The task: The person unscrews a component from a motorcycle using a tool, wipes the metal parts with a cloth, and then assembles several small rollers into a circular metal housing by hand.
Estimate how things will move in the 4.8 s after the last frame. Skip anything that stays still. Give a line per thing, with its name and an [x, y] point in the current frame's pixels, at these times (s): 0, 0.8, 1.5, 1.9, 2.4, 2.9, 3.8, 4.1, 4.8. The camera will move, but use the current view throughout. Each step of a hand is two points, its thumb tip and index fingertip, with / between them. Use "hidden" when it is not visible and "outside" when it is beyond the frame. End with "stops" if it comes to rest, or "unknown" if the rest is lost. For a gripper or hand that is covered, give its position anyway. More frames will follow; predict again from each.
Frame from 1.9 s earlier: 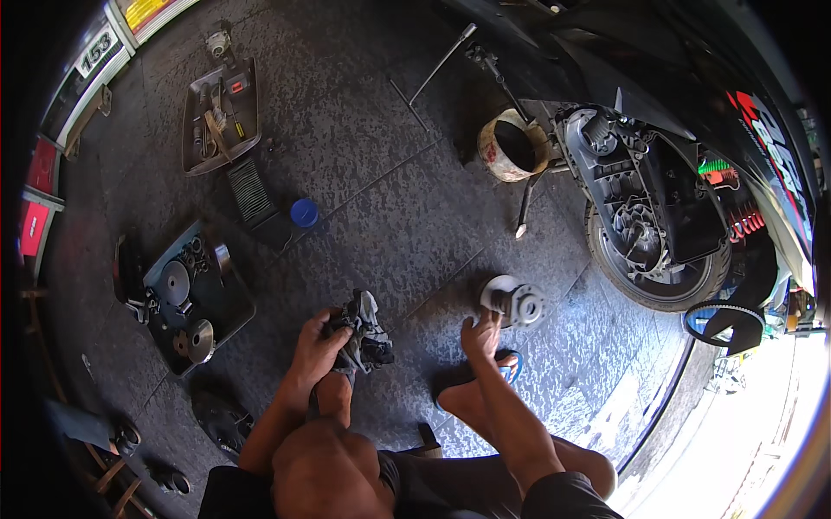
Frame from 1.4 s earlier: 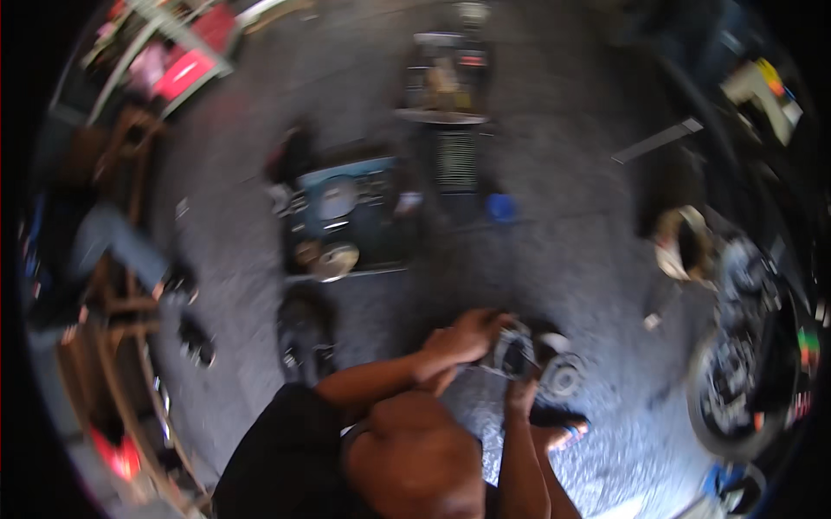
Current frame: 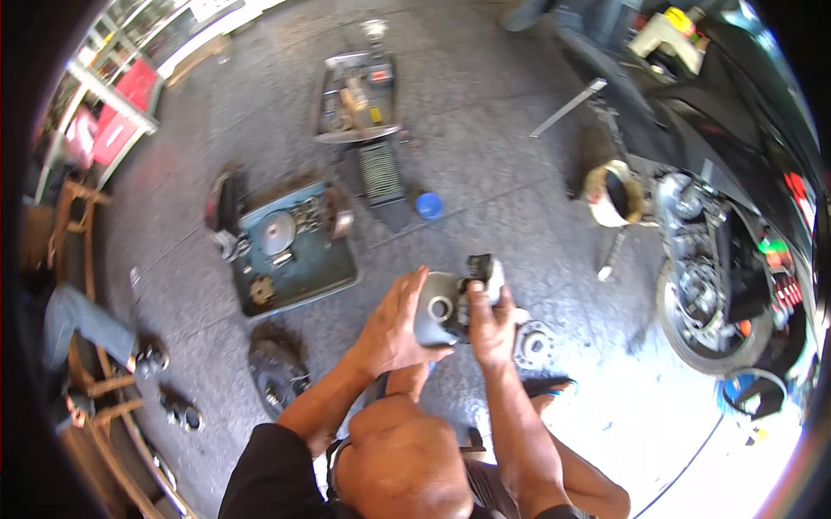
dirty grey cloth: [482, 285] [547, 324] [725, 336] [622, 405] [608, 399] [583, 313] [520, 288] [519, 301] [480, 266]
variator pulley with ribbed roller housing: [439, 309] [517, 331] [639, 463] [583, 360] [553, 357] [540, 351] [505, 335] stops
smooth metal pulley disc: [277, 234] [277, 234] [277, 234] [277, 234] [277, 234] [277, 234] [277, 234] [273, 224] [435, 291]
left hand: [440, 345]/[412, 265] [473, 266]/[524, 274] [659, 369]/[651, 345] [573, 328]/[582, 309] [532, 365]/[557, 342] [574, 405]/[609, 363] [303, 233]/[265, 228] [299, 229]/[257, 222] [431, 265]/[449, 273]
right hand: [477, 286]/[481, 275] [535, 323]/[558, 308] [702, 334]/[705, 319] [643, 397]/[632, 384] [632, 394]/[614, 385] [594, 349]/[578, 332] [543, 266]/[520, 278] [542, 276]/[520, 285] [471, 269]/[486, 261]

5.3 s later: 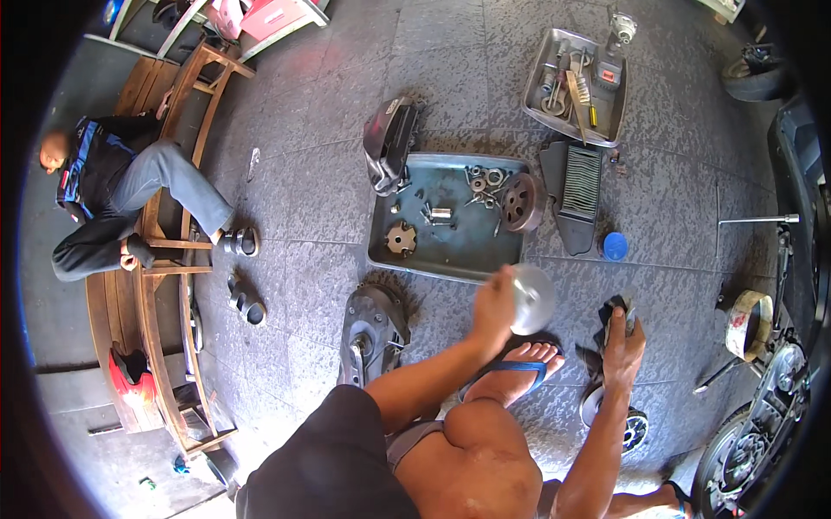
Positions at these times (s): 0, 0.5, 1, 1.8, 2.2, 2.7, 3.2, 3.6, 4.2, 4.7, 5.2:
dirty grey cloth: [610, 322] [564, 377] [561, 381] [551, 332] [537, 325] [542, 318] stops
smooth metal pulley disc: [530, 298] [487, 259] stops
small black slider clip: hidden hidden hidden [518, 230] [539, 269] [566, 307] [565, 318] [564, 316] [568, 327] [608, 351] [599, 354]
left hand: [508, 269]/[519, 284] [470, 239]/[461, 249] [426, 202]/[413, 198] [515, 244]/[515, 215] [536, 278]/[542, 259] [556, 317]/[568, 288] [557, 327]/[552, 292] [554, 327]/[560, 303] [558, 332]/[565, 318] [529, 263]/[527, 263] [458, 229]/[444, 229]
right hand: [620, 310]/[617, 316] [568, 363]/[568, 367] [561, 373]/[563, 379] [542, 333]/[561, 327] [547, 333]/[569, 319] [560, 331]/[575, 310] [553, 336]/[573, 314] [554, 337]/[574, 310] [571, 331]/[573, 316] [616, 351]/[613, 345] [604, 355]/[604, 346]

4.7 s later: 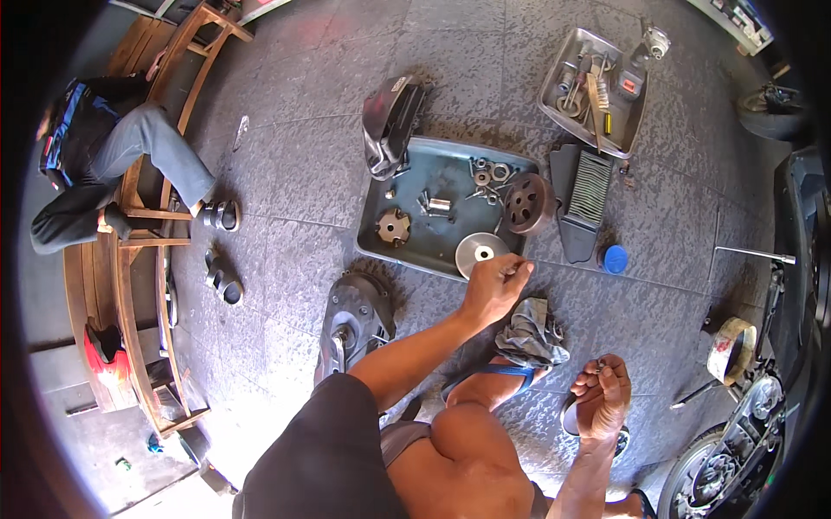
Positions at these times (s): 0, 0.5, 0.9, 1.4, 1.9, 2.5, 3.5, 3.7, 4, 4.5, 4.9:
small black slider clip: hidden hidden [474, 225] [555, 301] [558, 313] hidden [599, 399] [594, 392] [587, 383] [582, 394] [584, 410]
left hand: [527, 267]/[524, 267] [452, 221]/[437, 220] [478, 234]/[472, 228] [549, 303]/[553, 286] [548, 315]/[559, 300] [560, 321]/[569, 301] [585, 410]/[602, 395] [581, 399]/[593, 382] [577, 386]/[581, 378] [569, 388]/[569, 383] [569, 405]/[569, 397]
right hand: [610, 368]/[606, 360] [597, 370]/[597, 360] [595, 368]/[590, 353] [583, 315]/[560, 307] [579, 311]/[558, 313] [590, 308]/[568, 308] [610, 402]/[590, 408] [610, 395]/[586, 402] [604, 394]/[580, 393] [600, 414]/[572, 402] [599, 429]/[575, 416]

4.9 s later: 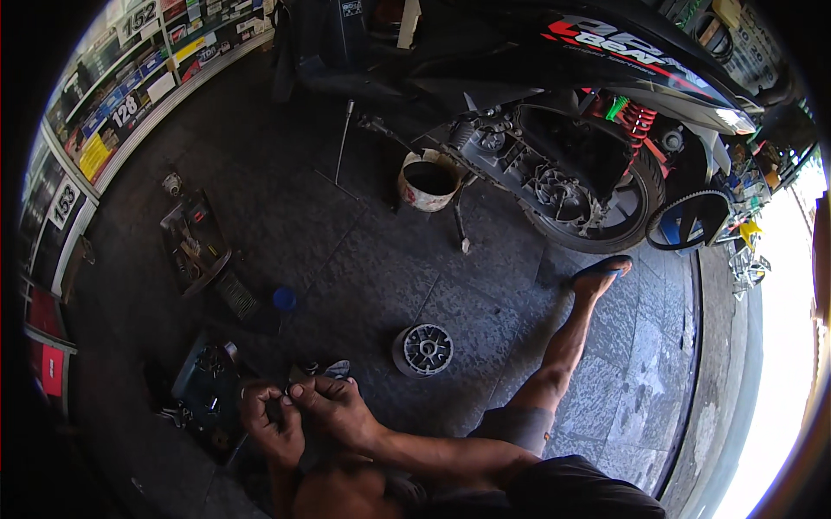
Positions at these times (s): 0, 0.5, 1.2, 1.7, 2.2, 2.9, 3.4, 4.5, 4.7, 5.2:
small black slider clip: [287, 391] [287, 379] [459, 333] [452, 334] [464, 339] [471, 364] [544, 381] [534, 383] [520, 388] [501, 390]
left hand: [284, 399]/[276, 398] [283, 387]/[277, 383] [439, 339]/[441, 333] [437, 338]/[434, 333] [445, 341]/[445, 340] [458, 360]/[461, 362] [498, 401]/[491, 402] [499, 405]/[497, 401] [512, 403]/[509, 393] [499, 388]/[490, 387]
right hand: [296, 387]/[289, 398] [303, 382]/[291, 379] [479, 340]/[467, 339] [470, 341]/[456, 337] [487, 344]/[474, 342] [489, 369]/[476, 362] [553, 384]/[540, 376] [532, 390]/[530, 371] [517, 395]/[523, 377] [501, 399]/[512, 379]

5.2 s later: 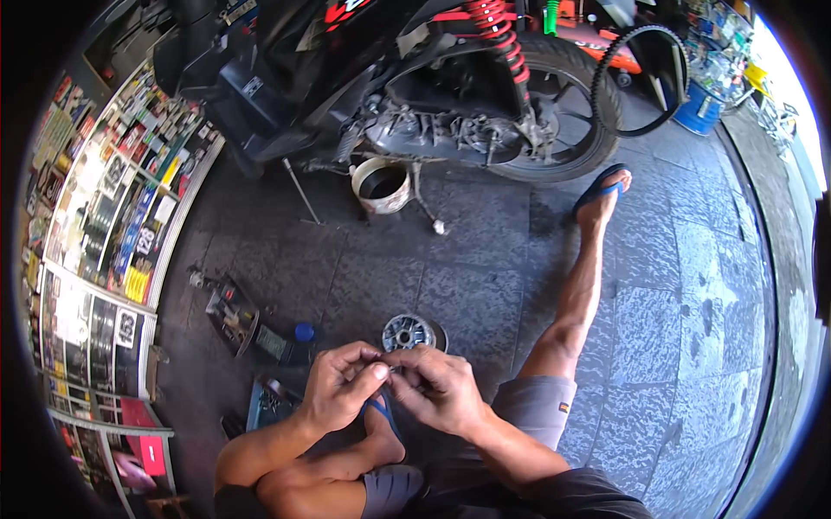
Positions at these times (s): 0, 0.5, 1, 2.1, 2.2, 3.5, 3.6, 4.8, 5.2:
notched metal ramp plate: hidden hidden [277, 456] [288, 471] [289, 471] [227, 334] [231, 336] [351, 384] [353, 364]
small black slider clip: [391, 367] [443, 314] [447, 252] [434, 257] [436, 259] [401, 331] [401, 332] [403, 340] hidden
left hand: [384, 365]/[388, 365] [309, 304]/[321, 327] [337, 390]/[348, 398] [302, 443]/[292, 451] [301, 452]/[291, 464] [279, 284]/[308, 279] [285, 287]/[315, 283] [364, 334]/[408, 320] [339, 315]/[381, 312]
right hand: [393, 376]/[391, 355] [445, 320]/[442, 315] [455, 249]/[452, 256] [439, 251]/[444, 267] [442, 252]/[445, 267] [407, 329]/[402, 330] [408, 332]/[403, 333] [407, 348]/[401, 339] [429, 325]/[429, 308]

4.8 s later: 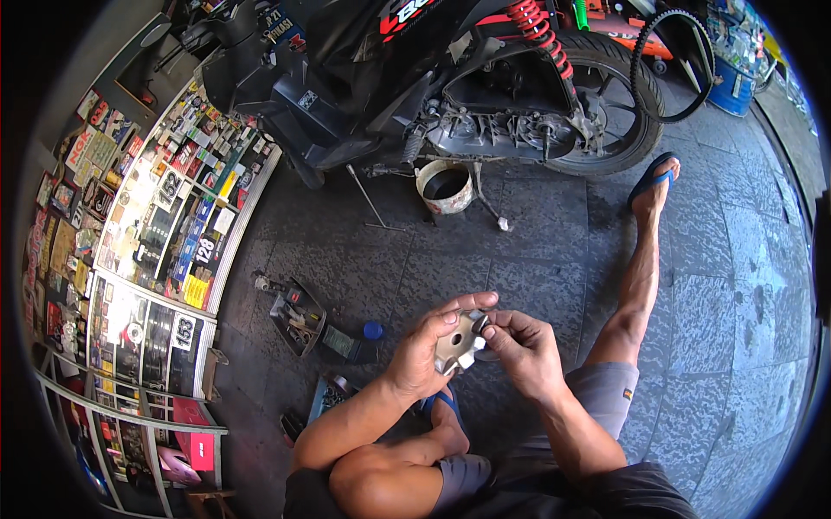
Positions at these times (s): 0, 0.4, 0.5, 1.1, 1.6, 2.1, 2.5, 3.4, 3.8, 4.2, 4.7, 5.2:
notched metal ramp plate: [458, 340] [451, 331] [447, 332] [427, 339] [429, 342] [409, 352] [377, 320] [496, 390] [506, 390] [505, 390] [515, 342] [488, 313]
left hand: [449, 315]/[488, 302] [421, 301]/[461, 298] [420, 300]/[458, 298] [406, 327]/[452, 309] [407, 333]/[457, 325] [434, 334]/[480, 328] [410, 300]/[432, 278] [496, 388]/[498, 400] [500, 388]/[501, 401] [500, 386]/[502, 401] [520, 320]/[547, 331] [485, 302]/[524, 309]
right hand: [486, 330]/[480, 323] [505, 309]/[503, 295] [511, 304]/[507, 294] [491, 332]/[484, 323] [478, 342]/[470, 344] [487, 337]/[481, 345] [493, 306]/[482, 304] [513, 390]/[507, 401] [516, 395]/[510, 402] [519, 392]/[513, 400] [550, 330]/[553, 334] [574, 330]/[558, 313]

